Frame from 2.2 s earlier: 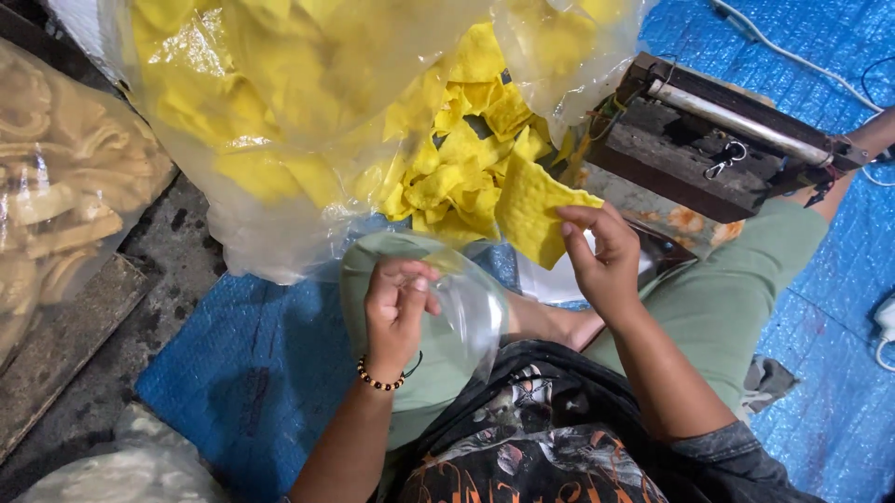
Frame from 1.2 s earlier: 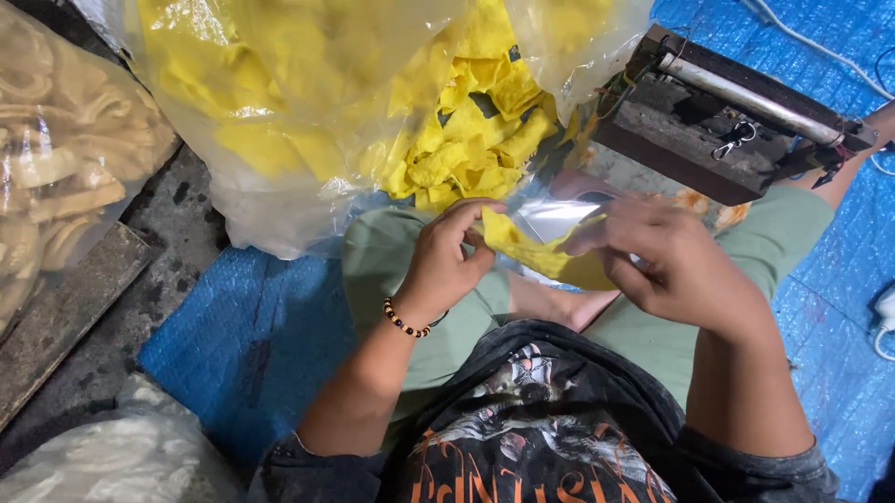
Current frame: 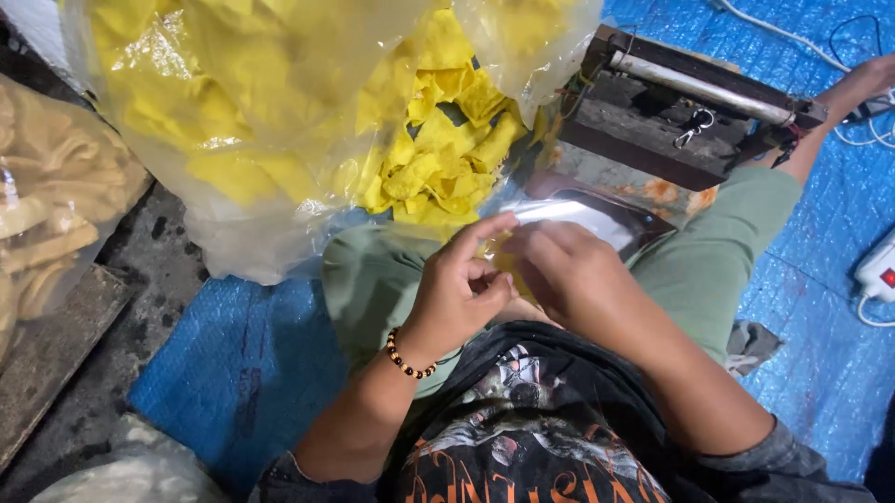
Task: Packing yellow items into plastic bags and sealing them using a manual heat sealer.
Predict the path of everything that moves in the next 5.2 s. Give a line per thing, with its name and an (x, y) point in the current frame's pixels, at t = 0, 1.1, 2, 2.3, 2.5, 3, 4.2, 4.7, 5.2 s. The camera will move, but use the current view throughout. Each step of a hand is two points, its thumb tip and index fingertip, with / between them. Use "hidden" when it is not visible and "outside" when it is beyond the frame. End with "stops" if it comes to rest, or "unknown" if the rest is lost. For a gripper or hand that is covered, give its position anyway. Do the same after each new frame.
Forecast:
yellow square cracker: (506, 258) (498, 248) (466, 320) (449, 301) (446, 296) (447, 307) (506, 322) (515, 345) (530, 362)
small clear plastic bag: (515, 251) (505, 239) (469, 320) (451, 297) (446, 292) (450, 303) (510, 322) (524, 337) (536, 352)
curled yellow cracker: hidden hidden hidden hidden hidden (478, 138) (620, 213) (580, 258) (584, 291)
left hand: (502, 276)/(506, 211) (536, 307)/(527, 231) (450, 317)/(465, 293) (416, 281)/(458, 262) (410, 271)/(452, 256) (415, 285)/(453, 269) (482, 297)/(493, 273) (509, 310)/(510, 276) (549, 363)/(529, 276)
right hand: (515, 266)/(519, 256) (555, 218)/(557, 213) (520, 166)/(517, 163) (499, 129)/(514, 109) (496, 129)/(515, 118) (494, 129)/(510, 118) (668, 224)/(682, 184) (625, 257)/(632, 219) (605, 301)/(610, 264)

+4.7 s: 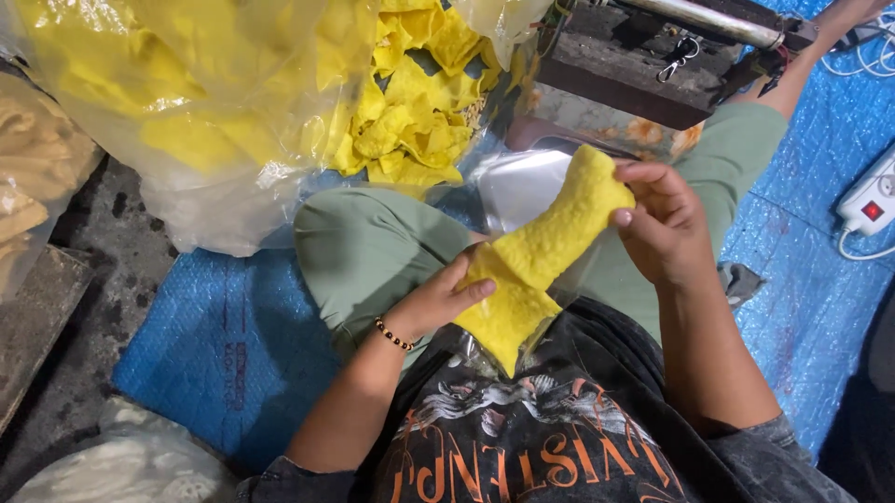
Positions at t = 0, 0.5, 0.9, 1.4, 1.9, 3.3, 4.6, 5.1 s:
yellow square cracker: (503, 313) (519, 330) (527, 339) (542, 351) (518, 332) (528, 334) (537, 255) (585, 256)
small clear plastic bag: (512, 305) (525, 320) (536, 324) (544, 325) (537, 310) (540, 310) (556, 240) (600, 238)
curled yellow cracker: (566, 221) (571, 257) (555, 288) (538, 324) (532, 313) (535, 321) (565, 243) (608, 246)
left hand: (495, 279)/(495, 243) (537, 330)/(515, 242) (546, 334)/(530, 252) (541, 309)/(529, 248) (546, 303)/(537, 228) (528, 268)/(546, 250) (509, 195)/(517, 205) (552, 197)/(570, 180)
right hand: (613, 218)/(619, 177) (593, 266)/(597, 227) (595, 286)/(578, 277) (556, 278)/(560, 275) (591, 268)/(608, 207) (597, 280)/(589, 250) (639, 214)/(640, 215) (694, 240)/(702, 214)

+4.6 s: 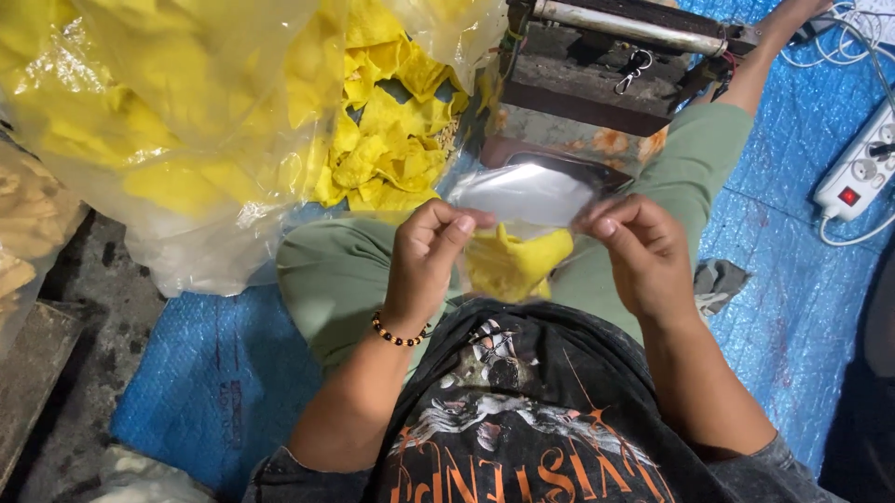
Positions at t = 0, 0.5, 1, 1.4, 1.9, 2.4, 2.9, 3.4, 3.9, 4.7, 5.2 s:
yellow square cracker: (503, 271) (548, 267) (590, 232) (573, 147) (568, 137) (568, 149) (558, 251) (536, 323) (513, 306) (637, 465) hidden
small clear plastic bag: (520, 254) (561, 249) (592, 226) (609, 129) (606, 126) (603, 134) (569, 242) (546, 313) (544, 281) (648, 463) hidden
curled yellow cracker: (529, 257) (569, 256) (600, 230) (611, 140) (608, 133) (606, 142) (572, 245) (551, 320) (550, 294) (654, 461) hidden
left hand: (467, 217)/(477, 225) (509, 214)/(525, 197) (542, 199)/(549, 190) (579, 64)/(577, 69) (569, 50)/(569, 55) (573, 58)/(573, 65) (552, 197)/(560, 197) (504, 257)/(520, 258) (480, 296)/(479, 246) outside/(605, 494) (453, 253)/(443, 216)
right hand: (598, 221)/(599, 222) (652, 242)/(655, 216) (650, 235)/(654, 234) (697, 83)/(696, 83) (697, 79)/(692, 85) (693, 99)/(689, 97) (625, 218)/(610, 211) (606, 287)/(590, 276) (571, 358)/(604, 258) (619, 439)/(590, 423) outside

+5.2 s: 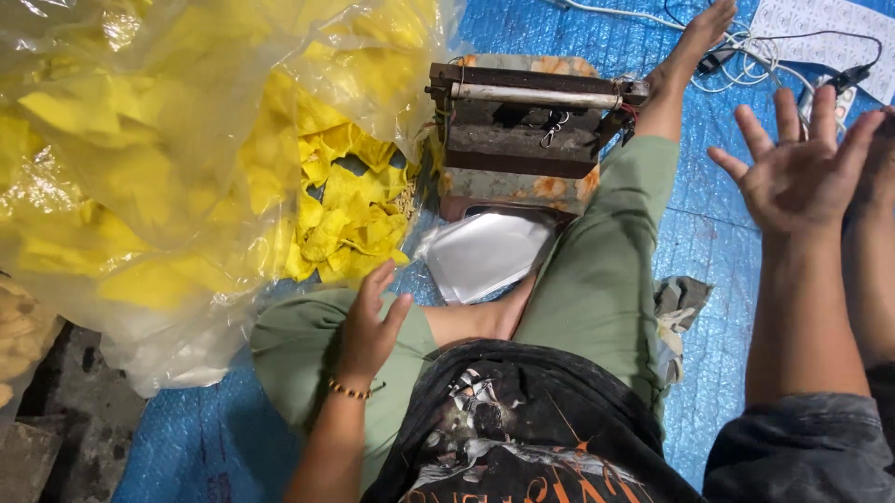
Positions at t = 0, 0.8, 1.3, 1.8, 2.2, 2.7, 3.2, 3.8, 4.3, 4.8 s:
small clear plastic bag: (484, 253) (484, 251) (458, 258) (414, 284) (301, 351) (276, 338) (272, 323) (313, 355) (396, 327) (424, 298)
yellow square cracker: hidden hidden hidden hidden hidden hidden hidden (354, 222) (397, 219) (454, 207)
left hand: (410, 301)/(397, 267) (468, 283)/(448, 256) (442, 281)/(414, 235) (433, 342)/(401, 280) (307, 354)/(304, 339) (297, 344)/(290, 328) (286, 336)/(286, 323) (292, 350)/(301, 337) (376, 315)/(386, 316) (412, 285)/(415, 265)
right hand: (855, 134)/(806, 99) (647, 336)/(652, 334) (673, 283)/(688, 294) (476, 255)/(478, 261) (413, 199)/(407, 198) (378, 157)/(382, 159) (372, 174)/(375, 159) (388, 219)/(361, 178) (428, 234)/(456, 159) (476, 234)/(482, 203)

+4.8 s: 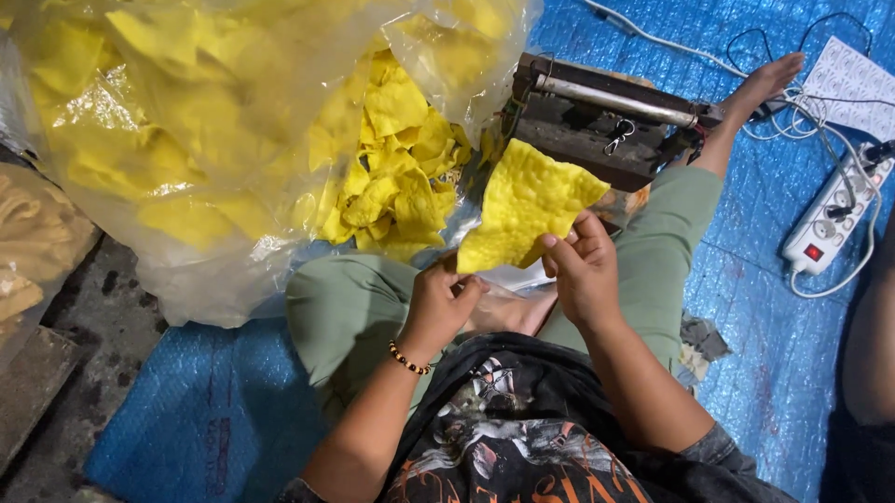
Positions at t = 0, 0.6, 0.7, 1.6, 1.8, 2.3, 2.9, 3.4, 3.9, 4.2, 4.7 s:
small clear plastic bag: (501, 286) (497, 285) (496, 285) (456, 334) (439, 353) (393, 338) (401, 335) (442, 291) (487, 289) (512, 316) (517, 314)
yellow square cracker: (529, 207) (496, 250) (494, 248) (455, 345) (438, 363) (399, 353) (404, 349) (436, 302) (481, 302) (507, 336) (508, 335)
curled yellow cracker: hidden hidden hidden hidden hidden hidden (367, 231) (527, 157) (549, 226) (591, 225) (635, 194)
left hand: (476, 275)/(481, 257) (463, 277)/(460, 242) (463, 277)/(460, 240) (447, 359)/(451, 337) (435, 390)/(438, 361) (386, 382)/(381, 336) (389, 375)/(385, 330) (419, 334)/(410, 276) (462, 328)/(457, 271) (486, 359)/(486, 299) (476, 334)/(486, 294)
right hand: (546, 237)/(556, 208) (519, 270)/(542, 261) (519, 273)/(531, 236) (503, 207)/(491, 204) (446, 212)/(445, 199) (382, 163)/(386, 154) (367, 209)/(367, 196) (572, 122)/(578, 106) (603, 184)/(603, 172) (651, 191)/(649, 179) (700, 191)/(719, 176)

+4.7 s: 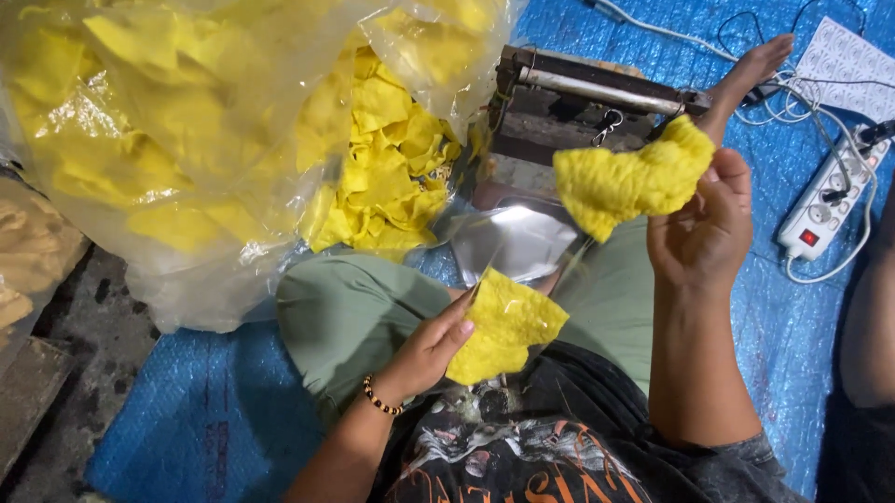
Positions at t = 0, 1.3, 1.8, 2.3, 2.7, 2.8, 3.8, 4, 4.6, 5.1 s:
small clear plastic bag: (512, 305) (511, 338) (516, 340) (517, 345) (508, 318) (510, 323) (513, 292) (514, 282) (525, 282) (537, 262)
yellow square cracker: (503, 327) (491, 361) (498, 365) (507, 367) (501, 339) (503, 342) (504, 319) (505, 306) (513, 309) (524, 289)
curled yellow cracker: (632, 179) (532, 308) (519, 325) (520, 340) (512, 319) (514, 325) (516, 302) (516, 294) (524, 296) (535, 279)
left hand: (471, 326)/(481, 285) (481, 326)/(496, 290) (512, 339)/(507, 306) (514, 342)/(513, 296) (511, 318)/(502, 279) (513, 315)/(509, 280) (502, 288)/(492, 230) (473, 258)/(490, 229) (464, 239)/(479, 236) (475, 232)/(493, 241)
right hand: (700, 175)/(719, 158) (570, 279)/(552, 266) (526, 308)/(508, 293) (525, 318)/(520, 313) (526, 310)/(522, 298) (529, 306)/(527, 303) (580, 239)/(574, 240) (584, 234)/(578, 237) (603, 233)/(603, 249) (617, 240)/(621, 255)

